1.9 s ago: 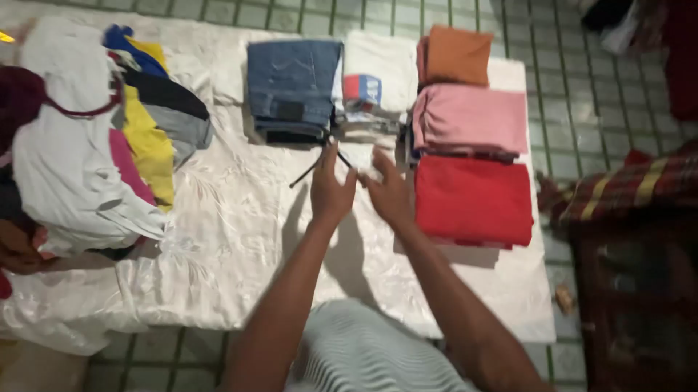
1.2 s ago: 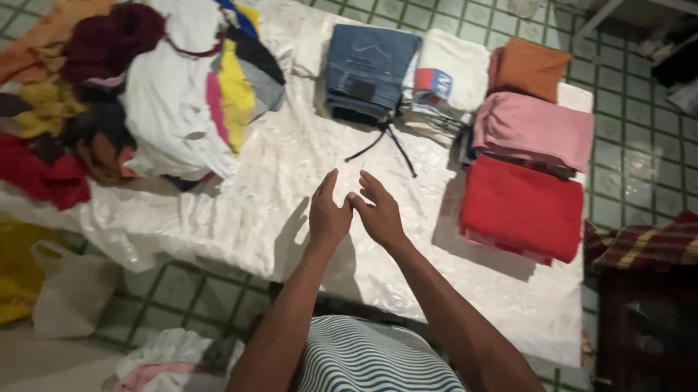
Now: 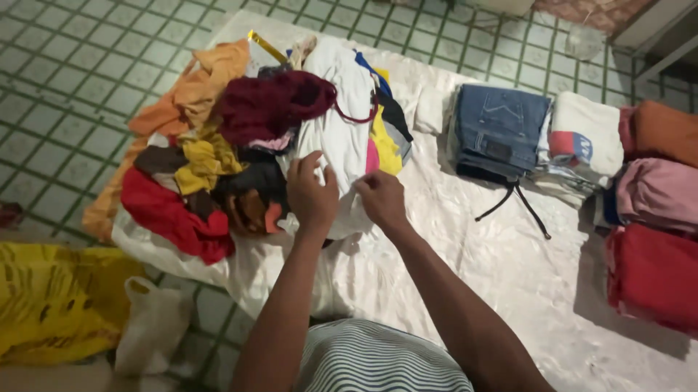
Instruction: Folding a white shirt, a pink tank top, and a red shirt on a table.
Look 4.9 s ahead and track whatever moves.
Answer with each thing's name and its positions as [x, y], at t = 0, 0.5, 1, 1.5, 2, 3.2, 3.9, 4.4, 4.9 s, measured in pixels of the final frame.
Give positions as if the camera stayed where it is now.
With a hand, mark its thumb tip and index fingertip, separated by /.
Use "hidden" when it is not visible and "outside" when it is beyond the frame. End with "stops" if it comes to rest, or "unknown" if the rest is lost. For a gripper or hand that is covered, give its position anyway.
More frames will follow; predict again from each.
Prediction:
white T-shirt: [336, 142] [336, 145] [344, 161] [400, 195] [415, 205] [444, 191] [451, 203] [438, 220] [424, 231]
left hand: [327, 165]/[319, 150] [310, 172]/[311, 160] [334, 201]/[336, 189] [375, 239]/[361, 222] [387, 270]/[375, 263] [387, 186]/[355, 165] [398, 246]/[392, 242] [361, 237]/[351, 236] [344, 284]/[332, 279]
right hand: [358, 184]/[364, 180] [394, 190]/[390, 181] [480, 200]/[474, 197] [563, 234]/[546, 224] [521, 257]/[543, 242] [554, 208]/[561, 202] [572, 202]/[565, 208] [501, 281]/[504, 273] [461, 231]/[468, 201]

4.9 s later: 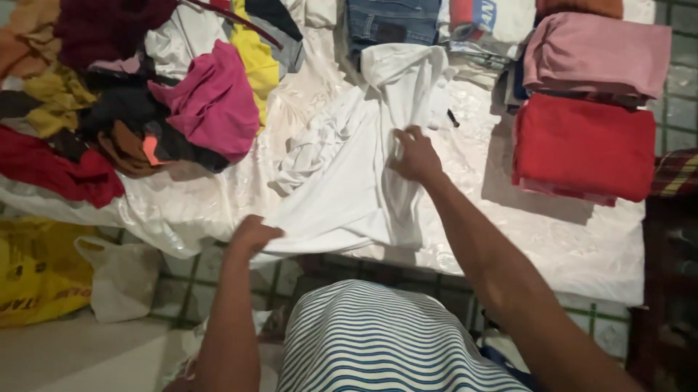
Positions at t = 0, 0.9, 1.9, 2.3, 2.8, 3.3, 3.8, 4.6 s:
white T-shirt: [358, 169] [358, 191] [390, 149] [387, 148] [377, 165] [383, 158] [378, 170] [376, 192]
left hand: [281, 235]/[271, 231] [330, 210]/[304, 170] [290, 138]/[267, 138] [317, 170]/[303, 167] [273, 202]/[261, 199] [343, 164]/[334, 143] [331, 165]/[320, 144] [299, 122]/[304, 116]
right hand: [390, 164]/[395, 130] [475, 122]/[478, 121] [468, 181]/[470, 184] [437, 196]/[445, 195] [481, 233]/[484, 228] [446, 214]/[471, 196] [475, 192]/[482, 183] [453, 119]/[459, 120]

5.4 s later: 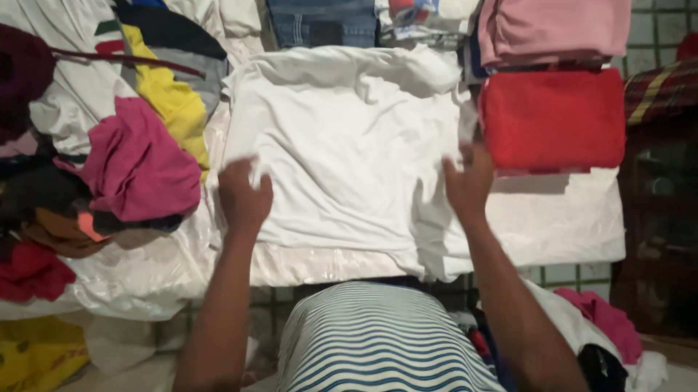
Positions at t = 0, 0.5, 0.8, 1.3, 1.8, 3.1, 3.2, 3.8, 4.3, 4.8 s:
white T-shirt: [347, 158] [354, 147] [352, 150] [343, 146] [337, 146] [338, 141] [336, 138] [342, 143] [339, 152] [338, 155]
left hand: [265, 179]/[254, 160] [264, 230]/[229, 203] [230, 231]/[218, 225] [331, 244]/[326, 227] [399, 254]/[396, 242] [402, 212]/[386, 187] [395, 210]/[382, 188] [374, 206]/[364, 187] [235, 238]/[206, 230] [215, 254]/[206, 254]
right hand: [445, 161]/[461, 146] [441, 250]/[473, 246] [458, 260]/[481, 255] [461, 259]/[465, 249] [475, 227]/[474, 230] [450, 219]/[454, 207] [458, 195]/[464, 191] [464, 242]/[478, 240] [467, 247]/[485, 249] [468, 250]/[485, 252]

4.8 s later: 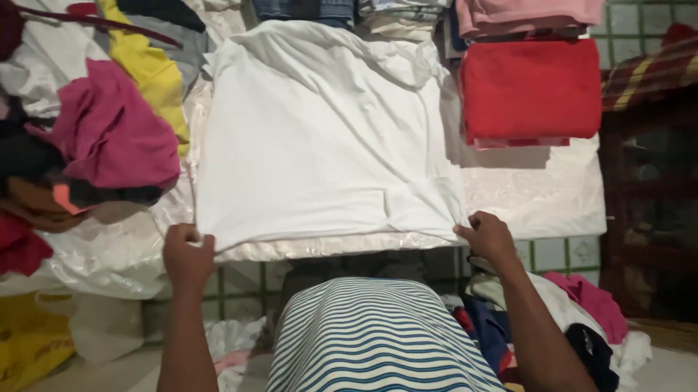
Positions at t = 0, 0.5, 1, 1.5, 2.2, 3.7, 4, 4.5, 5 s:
white T-shirt: [327, 136] [335, 146] [340, 166] [339, 159] [338, 157] [322, 161] [324, 162] [330, 153] [329, 153]
left hand: [204, 236]/[195, 235] [216, 122]/[209, 115] [244, 102]/[243, 97] [394, 100]/[403, 87] [383, 64]/[385, 56] [223, 59]/[232, 48] [210, 76]/[212, 66] [237, 91]/[229, 73] [227, 237]/[211, 245]
right hand: [456, 230]/[473, 232] [445, 143]/[465, 139] [424, 94]/[434, 95] [435, 93]/[441, 78] [438, 57]/[452, 42] [385, 130]/[395, 98] [384, 130]/[394, 99] [363, 158]/[367, 133] [294, 237]/[287, 220]

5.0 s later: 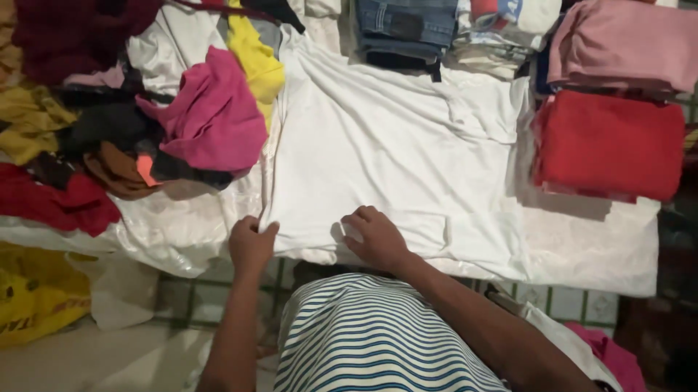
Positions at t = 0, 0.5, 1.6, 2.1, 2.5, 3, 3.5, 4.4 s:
white T-shirt: [390, 163] [391, 160] [433, 161] [445, 165] [462, 176] [472, 189] [472, 187] [467, 176]
left hand: [275, 225]/[258, 231] [284, 171]/[288, 178] [321, 69]/[315, 74] [303, 8]/[295, 2] [451, 8]/[446, 12] [551, 71]/[545, 69] [550, 80]/[556, 58] [424, 250]/[409, 247]
right hand: [347, 240]/[343, 222] [316, 231]/[310, 215] [419, 242]/[421, 237] [478, 233]/[479, 226] [516, 262]/[520, 249] [533, 291]/[531, 287] [538, 289]/[535, 286] [523, 273]/[523, 273]

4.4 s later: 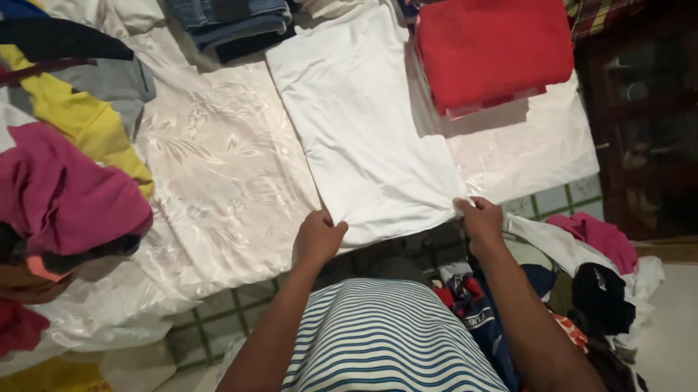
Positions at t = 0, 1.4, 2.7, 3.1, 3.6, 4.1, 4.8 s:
white T-shirt: [365, 131] [332, 112] [316, 203] [315, 199] [308, 204] [305, 208] [300, 202]
left hand: [345, 226]/[331, 229] [249, 85]/[255, 91] [253, 222]/[233, 215] [247, 187]/[240, 182] [250, 182]/[238, 169] [243, 184]/[242, 187] [316, 192]/[302, 163]
right hand: [456, 202]/[459, 200] [410, 71]/[407, 70] [384, 193]/[397, 165] [380, 133]/[386, 129] [352, 154]/[353, 132] [365, 154]/[370, 146] [323, 191]/[321, 159]

